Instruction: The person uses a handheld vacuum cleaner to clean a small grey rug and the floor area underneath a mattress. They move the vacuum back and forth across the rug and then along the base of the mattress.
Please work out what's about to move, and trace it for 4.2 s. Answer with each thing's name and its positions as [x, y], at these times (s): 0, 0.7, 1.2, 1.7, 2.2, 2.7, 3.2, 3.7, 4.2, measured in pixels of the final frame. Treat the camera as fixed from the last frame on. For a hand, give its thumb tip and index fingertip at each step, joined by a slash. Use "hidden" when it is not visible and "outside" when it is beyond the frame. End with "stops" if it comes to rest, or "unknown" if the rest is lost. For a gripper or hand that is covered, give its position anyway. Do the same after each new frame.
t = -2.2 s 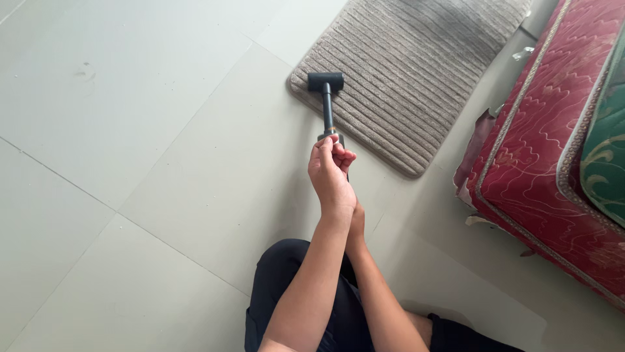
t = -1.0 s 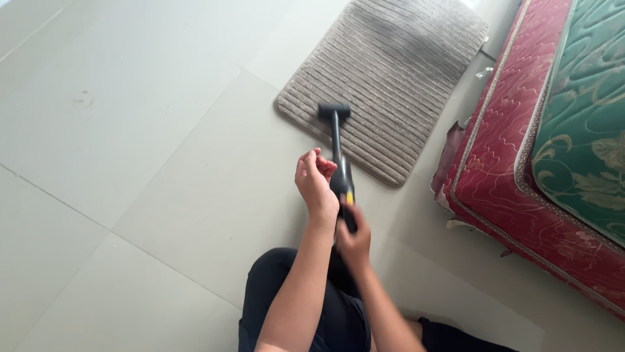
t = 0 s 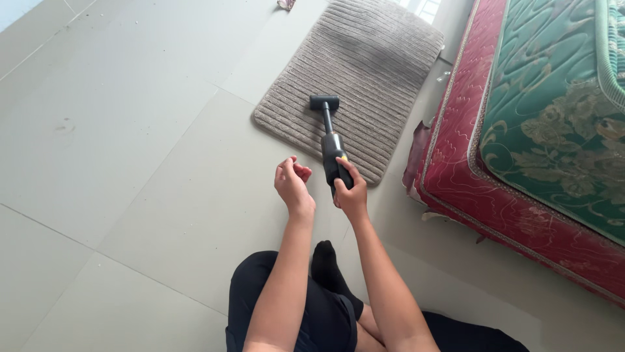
black handheld vacuum cleaner: [332, 148] [346, 150] [358, 177] [363, 211] [370, 179] [379, 158] [371, 188] [368, 210] [374, 176]
right hand: [337, 183]/[337, 162] [346, 186]/[347, 165] [358, 216]/[360, 198] [360, 256]/[365, 237] [369, 217]/[372, 200] [374, 187]/[382, 169] [359, 222]/[367, 206] [356, 250]/[363, 231] [364, 211]/[370, 194]

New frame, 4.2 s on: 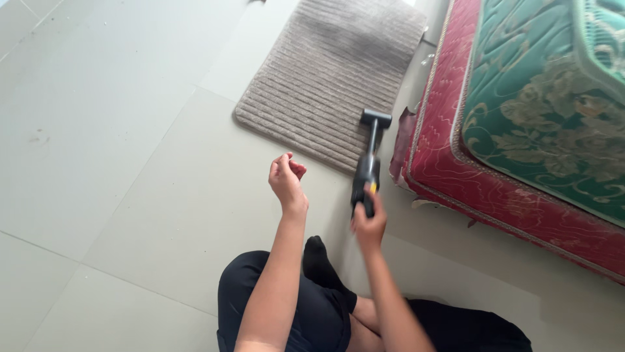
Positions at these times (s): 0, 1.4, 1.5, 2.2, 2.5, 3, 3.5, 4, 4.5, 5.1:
black handheld vacuum cleaner: [367, 169] [349, 187] [345, 210] [336, 199] [334, 179] [328, 203] [303, 134] [311, 165] [282, 160] [278, 162]
right hand: [358, 206]/[364, 188] [347, 230]/[352, 208] [346, 262]/[349, 236] [342, 247]/[342, 224] [345, 222]/[344, 202] [339, 257]/[336, 233] [311, 171]/[306, 150] [334, 207]/[336, 176] [296, 237]/[307, 210] [301, 210]/[300, 197]

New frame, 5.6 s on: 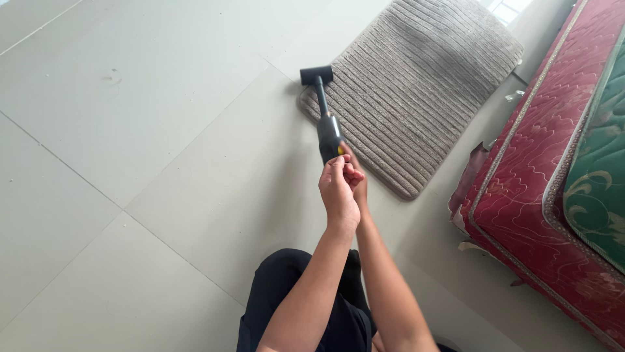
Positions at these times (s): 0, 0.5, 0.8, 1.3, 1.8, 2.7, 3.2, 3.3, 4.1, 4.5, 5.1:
black handheld vacuum cleaner: [329, 131] [336, 125] [339, 136] [355, 109] [370, 184] [372, 120] [382, 184] [385, 141] [395, 233] [401, 185] [412, 167]
left hand: [339, 158]/[348, 159] [335, 155]/[344, 155] [335, 157]/[343, 157] [339, 158]/[347, 158] [341, 160]/[349, 160] [344, 163]/[353, 164] [353, 166]/[362, 168] [351, 165]/[359, 167] [357, 167]/[353, 165] [374, 194]/[364, 169] [375, 191]/[362, 167]
right hand: [343, 165]/[338, 157] [346, 156]/[351, 136] [343, 174]/[355, 151] [365, 139]/[372, 112] [380, 232]/[393, 203] [387, 154]/[391, 134] [387, 226]/[393, 213] [390, 177]/[396, 164] [398, 283]/[408, 264] [406, 228]/[412, 214] [414, 206]/[421, 191]

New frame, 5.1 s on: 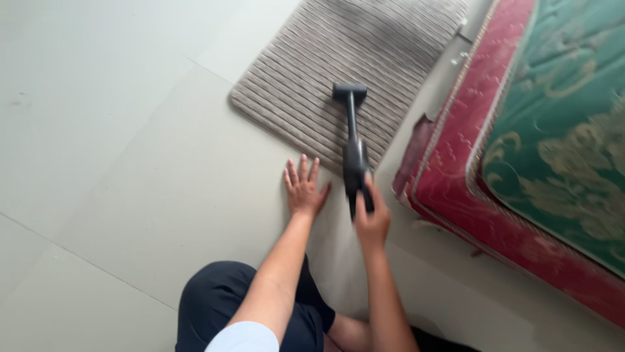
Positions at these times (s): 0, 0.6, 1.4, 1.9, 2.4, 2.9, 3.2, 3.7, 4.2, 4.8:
black handheld vacuum cleaner: [355, 156] [359, 153] [368, 237] [377, 95] [361, 223] [377, 134] [398, 108] [366, 217] [403, 100] [361, 230]
right hand: [360, 196]/[367, 180] [356, 190]/[366, 175] [363, 293]/[376, 273] [371, 120]/[385, 102] [352, 273]/[363, 254] [369, 160]/[384, 146] [389, 130]/[403, 114] [354, 262]/[370, 244] [390, 118]/[406, 104] [352, 280]/[366, 261]

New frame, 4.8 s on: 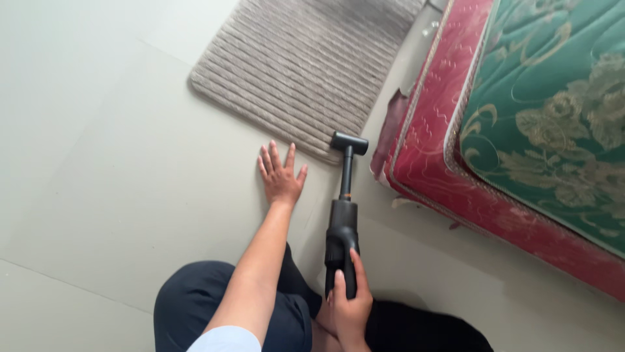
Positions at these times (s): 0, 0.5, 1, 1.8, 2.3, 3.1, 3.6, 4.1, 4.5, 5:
black handheld vacuum cleaner: [343, 220] [348, 61] [338, 235] [314, 48] [334, 209] [285, 57] [330, 200] [268, 63] [287, 130] [308, 172]
right hand: [337, 272]/[351, 251] [343, 90]/[354, 68] [340, 295]/[350, 272] [316, 80]/[323, 57] [345, 265]/[351, 241] [295, 95]/[298, 72] [348, 252]/[351, 228] [286, 95]/[287, 69] [311, 171]/[313, 148] [336, 220]/[335, 195]

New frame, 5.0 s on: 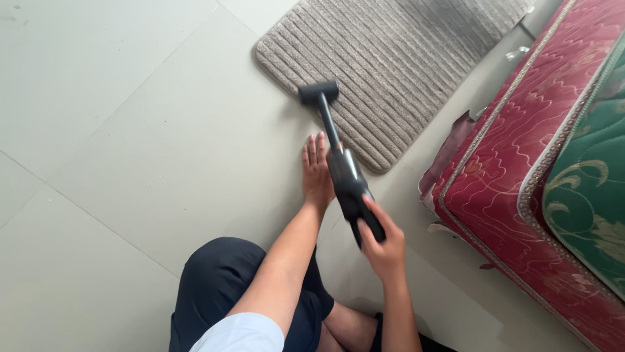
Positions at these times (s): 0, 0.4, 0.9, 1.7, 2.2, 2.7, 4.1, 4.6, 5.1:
black handheld vacuum cleaner: [344, 170] [307, 74] [320, 143] [310, 142] [288, 92] [326, 138] [344, 101] [354, 138] [355, 92]
right hand: [360, 224]/[365, 200] [320, 110]/[322, 85] [334, 191]/[338, 166] [322, 192]/[326, 170] [294, 135]/[297, 110] [336, 186]/[344, 165] [354, 139]/[361, 119] [360, 182]/[369, 165] [364, 127]/[371, 109]

